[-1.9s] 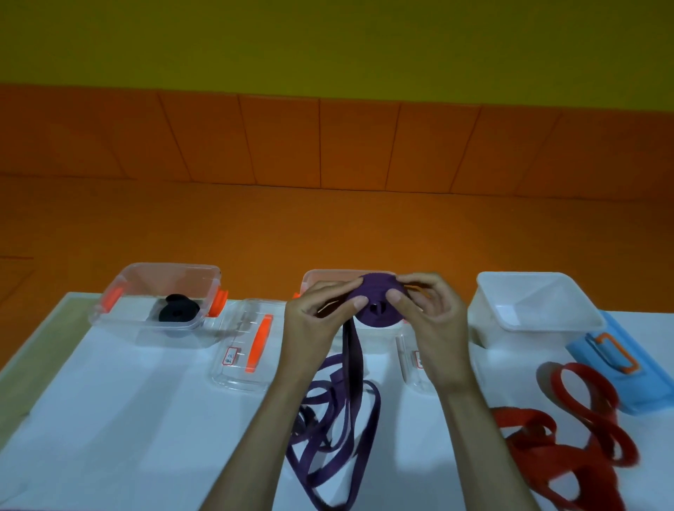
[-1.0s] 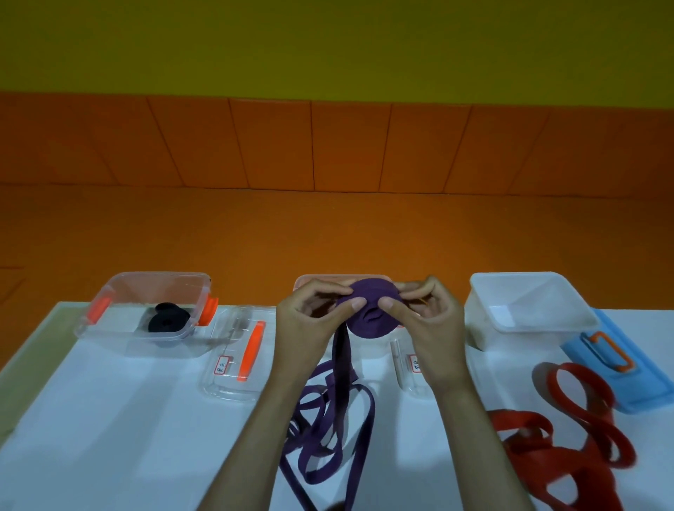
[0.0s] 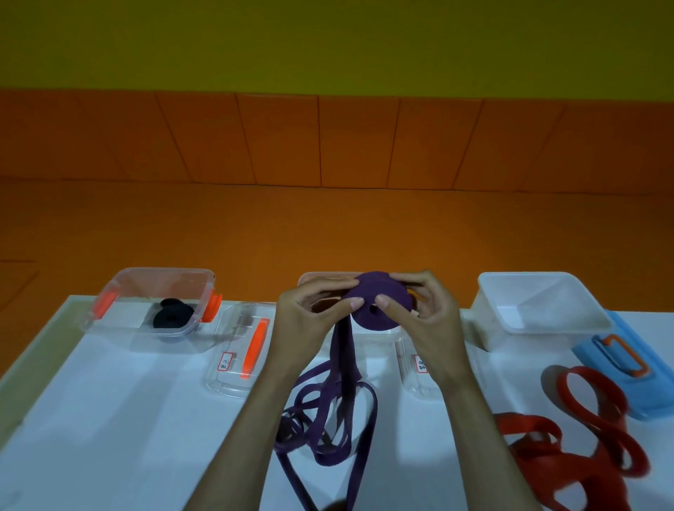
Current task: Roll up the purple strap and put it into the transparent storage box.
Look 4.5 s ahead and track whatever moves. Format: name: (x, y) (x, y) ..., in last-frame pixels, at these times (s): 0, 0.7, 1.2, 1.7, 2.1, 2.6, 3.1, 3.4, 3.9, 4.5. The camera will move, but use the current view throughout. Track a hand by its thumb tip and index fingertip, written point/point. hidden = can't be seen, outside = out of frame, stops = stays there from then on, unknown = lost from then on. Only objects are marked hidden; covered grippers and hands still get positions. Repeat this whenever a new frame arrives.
purple strap: (376, 302) (375, 313) (378, 310) (369, 315) (369, 313) (382, 301) (389, 306) (382, 309) (387, 315) (367, 338)
left hand: (357, 300)/(352, 279) (359, 310)/(354, 286) (355, 314)/(351, 289) (352, 314)/(348, 289) (322, 349)/(322, 321) (308, 389)/(318, 376) (290, 358)/(288, 354) (286, 365)/(288, 359) (290, 391)/(291, 373) (344, 341)/(339, 298)
right hand: (381, 295)/(393, 277) (389, 303)/(407, 302) (387, 293)/(403, 287) (372, 300)/(385, 292) (370, 294)/(384, 290) (382, 280)/(398, 277) (389, 286)/(406, 283) (379, 291)/(394, 287) (378, 300)/(396, 296) (364, 322)/(379, 312)

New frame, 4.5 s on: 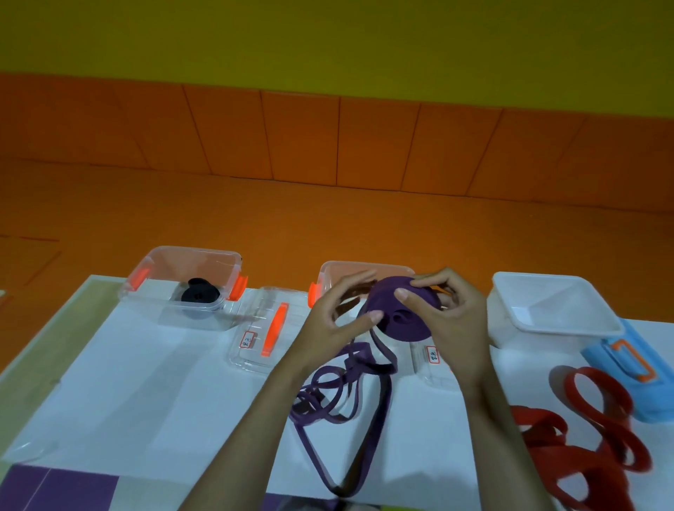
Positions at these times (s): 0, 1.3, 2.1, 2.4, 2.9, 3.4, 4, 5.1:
purple strap: (401, 310) (389, 300) (383, 295) (375, 305) (354, 322) (337, 364) (371, 353) (382, 293)
left hand: (379, 312)/(375, 274) (367, 300)/(363, 277) (366, 288)/(363, 270) (358, 298)/(354, 279) (339, 311)/(336, 293) (317, 347)/(316, 328) (350, 337)/(349, 320) (362, 281)/(351, 273)
right hand: (401, 294)/(415, 285) (399, 288)/(407, 269) (392, 285)/(402, 272) (383, 290)/(407, 292) (359, 300)/(374, 297) (336, 341)/(354, 325) (376, 332)/(393, 332) (398, 287)/(406, 289)

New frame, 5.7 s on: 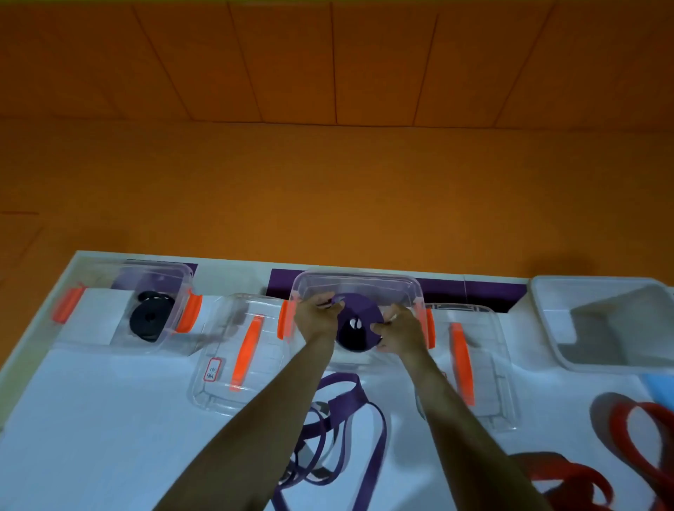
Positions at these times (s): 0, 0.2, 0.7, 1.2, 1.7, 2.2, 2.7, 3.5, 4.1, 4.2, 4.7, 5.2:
purple strap: (356, 321) (356, 329) (359, 323) (355, 324) (321, 367) stops
purple strap: (337, 427) (337, 427) (337, 427) (337, 427) (338, 433) (342, 414) (338, 407) (320, 447) (326, 459) stops
left hand: (341, 304)/(335, 298) (343, 310)/(337, 310) (347, 306)/(336, 309) (338, 309)/(334, 309) (295, 407)/(304, 399) (263, 489)/(275, 480) outside outside/(268, 498) (334, 502)/(332, 461) (333, 501)/(333, 468) (303, 488)/(304, 473) (290, 476)/(295, 454)
right hand: (373, 326)/(382, 321) (373, 333)/(378, 328) (371, 331)/(376, 328) (374, 314)/(380, 309) (382, 439)/(390, 423) (355, 503)/outside outside/(358, 493) outside/(360, 472) (344, 468)/(356, 467) (353, 470)/(366, 465) (338, 493)/(334, 464) (313, 477)/(301, 461)

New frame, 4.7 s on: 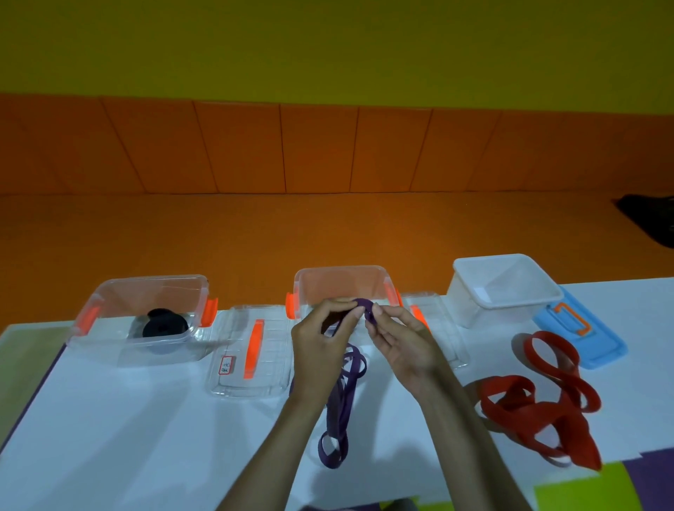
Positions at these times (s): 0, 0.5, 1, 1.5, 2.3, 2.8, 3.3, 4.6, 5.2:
purple strap: (345, 381) (341, 385) (342, 375) (345, 361) (345, 352) (342, 342) (342, 299) (354, 305) (355, 321)
left hand: (357, 312)/(357, 302) (346, 316)/(348, 300) (357, 312)/(352, 301) (362, 303)/(357, 288) (355, 296)/(350, 284) (348, 294)/(343, 282) (338, 292)/(327, 282) (345, 316)/(335, 295) (348, 323)/(339, 306)
right hand: (376, 310)/(368, 309) (359, 315)/(347, 319) (371, 302)/(372, 290) (373, 301)/(378, 290) (367, 287)/(372, 281) (358, 292)/(367, 293) (353, 288)/(361, 287) (366, 293)/(374, 288) (364, 315)/(378, 312)

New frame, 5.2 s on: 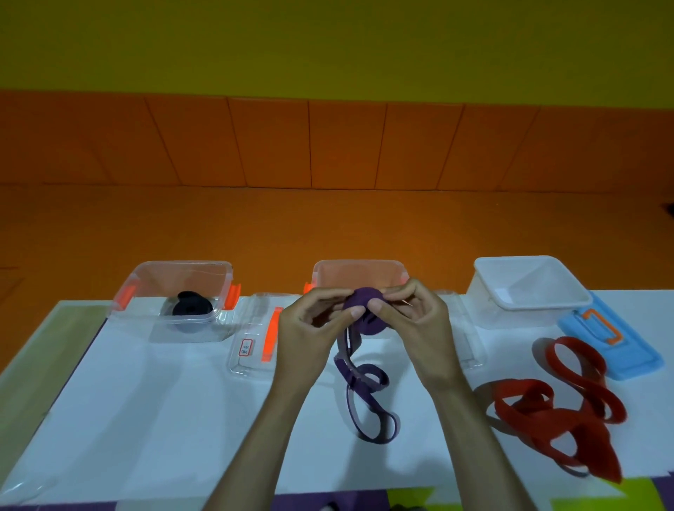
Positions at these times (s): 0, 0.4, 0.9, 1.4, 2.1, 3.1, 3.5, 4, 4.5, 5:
purple strap: (366, 311) (367, 312) (362, 300) (355, 303) (359, 297) (364, 298) (361, 296) stops
left hand: (357, 310)/(350, 293) (357, 315)/(353, 296) (352, 308)/(345, 286) (344, 302)/(336, 284) (346, 300)/(340, 283) (352, 303)/(343, 286) (346, 303)/(339, 281) (343, 304)/(334, 286) (341, 304)/(332, 281) (342, 303)/(330, 278)
right hand: (372, 303)/(386, 301) (372, 300)/(384, 297) (371, 294)/(376, 285) (362, 294)/(374, 292) (363, 295)/(380, 286) (375, 292)/(385, 287) (372, 290)/(382, 270) (368, 290)/(385, 288) (363, 292)/(378, 290) (362, 286)/(379, 284)

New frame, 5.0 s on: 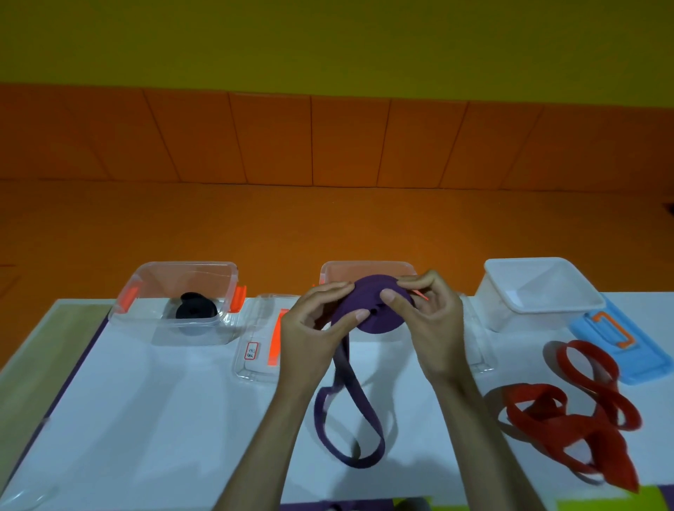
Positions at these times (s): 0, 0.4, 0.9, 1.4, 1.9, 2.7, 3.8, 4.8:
purple strap: (377, 305) (372, 308) (374, 305) (375, 306) (385, 307) (379, 305) (376, 318) (384, 321)
left hand: (363, 311)/(349, 284) (355, 311)/(344, 290) (360, 307)/(351, 284) (362, 302)/(353, 284) (366, 307)/(360, 287) (355, 307)/(348, 288) (360, 313)/(350, 292) (355, 313)/(349, 303)
right hand: (384, 294)/(401, 291) (382, 293)/(393, 278) (379, 291)/(401, 290) (388, 288)/(395, 282) (388, 290)/(402, 286) (385, 293)/(405, 293) (379, 299)/(389, 292) (390, 301)/(408, 294)

